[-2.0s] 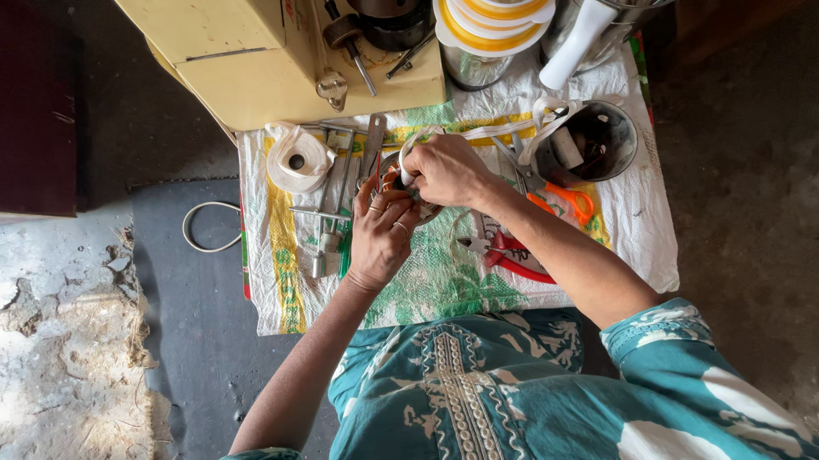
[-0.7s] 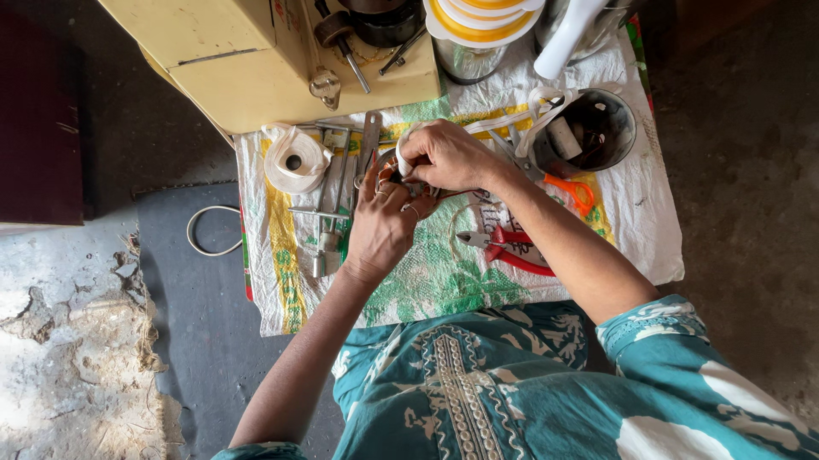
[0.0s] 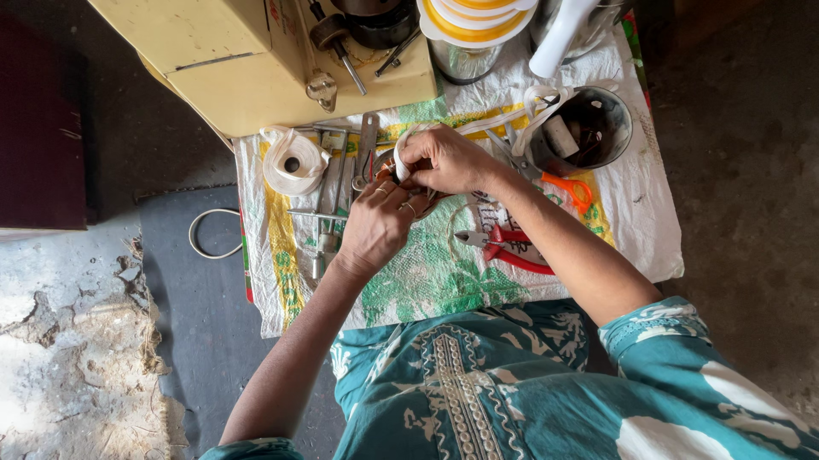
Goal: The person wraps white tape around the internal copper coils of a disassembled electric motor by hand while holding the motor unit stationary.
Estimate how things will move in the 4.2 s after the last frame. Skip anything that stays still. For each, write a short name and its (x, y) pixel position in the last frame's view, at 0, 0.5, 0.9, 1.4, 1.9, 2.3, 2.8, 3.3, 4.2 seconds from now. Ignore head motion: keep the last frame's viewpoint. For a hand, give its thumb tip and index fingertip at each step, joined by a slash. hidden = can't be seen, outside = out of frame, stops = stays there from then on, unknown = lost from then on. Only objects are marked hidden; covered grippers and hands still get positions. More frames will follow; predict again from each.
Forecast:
left hand: (413, 206)/(421, 200) (410, 207)/(421, 204) (416, 207)/(408, 191) (419, 210)/(406, 201) (424, 210)/(409, 200) (413, 207)/(407, 196) (417, 207)/(410, 202) (421, 208)/(409, 207) (412, 229)/(406, 186)

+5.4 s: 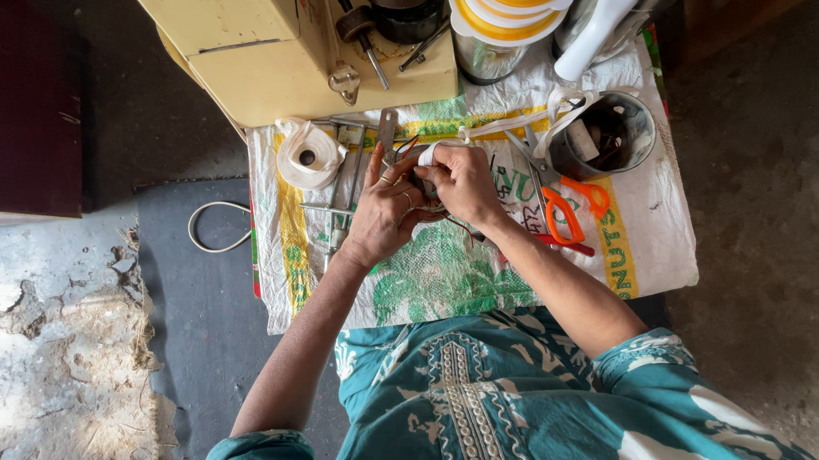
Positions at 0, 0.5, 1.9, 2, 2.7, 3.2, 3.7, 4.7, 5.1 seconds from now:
white cloth tape strip: (484, 129) (484, 128) (483, 129) (482, 132) (481, 128) (486, 129) (487, 135) (602, 259) (525, 221)
left hand: (434, 216)/(418, 209) (426, 209)/(425, 202) (421, 186)/(419, 180) (416, 180)/(416, 171) (419, 180)/(414, 174) (420, 183)/(420, 175) (404, 165)/(403, 171) (772, 402)/outside (433, 226)/(411, 174)
right hand: (419, 168)/(420, 164) (418, 179)/(425, 181) (430, 193)/(427, 167) (434, 197)/(423, 168) (443, 187)/(429, 169) (418, 195)/(434, 166) (415, 194)/(429, 185) (415, 187)/(430, 187) (417, 185)/(426, 189)

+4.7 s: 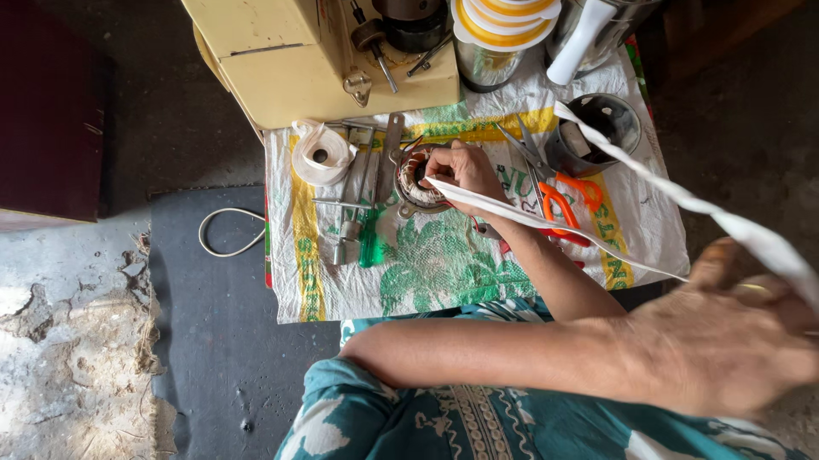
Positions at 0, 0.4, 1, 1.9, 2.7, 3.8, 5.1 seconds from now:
white cloth tape strip: (601, 245) (528, 209) (511, 209) (520, 200) (520, 205) (507, 276) (530, 238)
motor stator with copper coils: (426, 178) (428, 178) (432, 173) (435, 175) (429, 168) (439, 167) (436, 169)
left hand: (764, 365)/outside (442, 215)/(422, 165) (429, 202)/(428, 193) (437, 198)/(420, 166) (427, 192)/(429, 187) (432, 193)/(437, 188) (432, 195)/(436, 187)
right hand: (422, 183)/(438, 184) (425, 180)/(434, 185) (426, 168)/(438, 179) (430, 180)/(440, 185) (439, 186)/(438, 172) (432, 257)/(438, 256) (448, 212)/(458, 211)

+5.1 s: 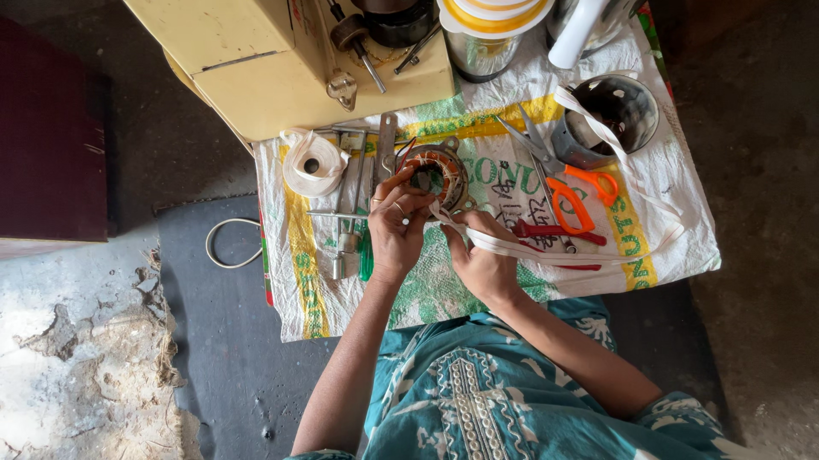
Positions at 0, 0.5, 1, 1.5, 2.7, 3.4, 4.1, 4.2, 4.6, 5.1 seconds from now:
white cloth tape strip: (531, 254) (528, 260) (568, 201) (547, 158) (584, 185) (577, 179) (592, 191) (601, 194) (571, 211) (537, 244)
right hand: (446, 226)/(457, 224) (467, 220)/(462, 228) (578, 181)/(570, 192) (514, 199)/(514, 217) (479, 191)/(476, 192) (467, 227)/(465, 227) (508, 226)/(513, 214) (510, 234)/(522, 224) (492, 283)/(499, 279) (529, 227)/(524, 211)

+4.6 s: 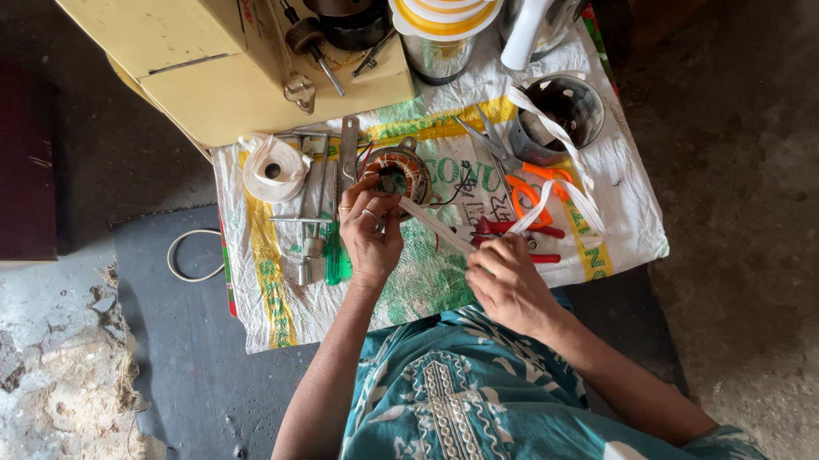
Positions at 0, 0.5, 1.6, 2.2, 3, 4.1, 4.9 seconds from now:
white cloth tape strip: (537, 208) (507, 242) (443, 219) (426, 181) (391, 142) (467, 244) (479, 252)
right hand: (465, 282)/(472, 278) (499, 225)/(493, 210) (451, 225)/(459, 233) (446, 155)/(414, 139) (514, 169)/(487, 145) (433, 313)/(415, 311) (515, 102)/(518, 91)

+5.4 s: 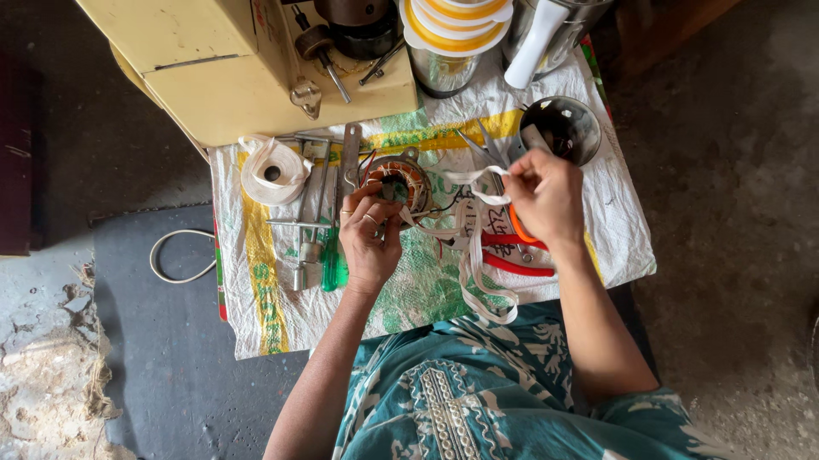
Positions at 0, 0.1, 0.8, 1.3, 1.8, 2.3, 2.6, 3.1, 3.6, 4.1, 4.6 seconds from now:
white cloth tape strip: (476, 243) (478, 243) (477, 264) stops
right hand: (507, 177)/(509, 175) (524, 197)/(526, 196) (457, 172)/(443, 163) (465, 188)/(453, 187) (476, 210)/(466, 207) (464, 213)/(453, 211) (461, 209)/(449, 207) (453, 201)/(442, 200) (444, 208)/(437, 207) (447, 205)/(431, 204) (402, 190)/(394, 183)

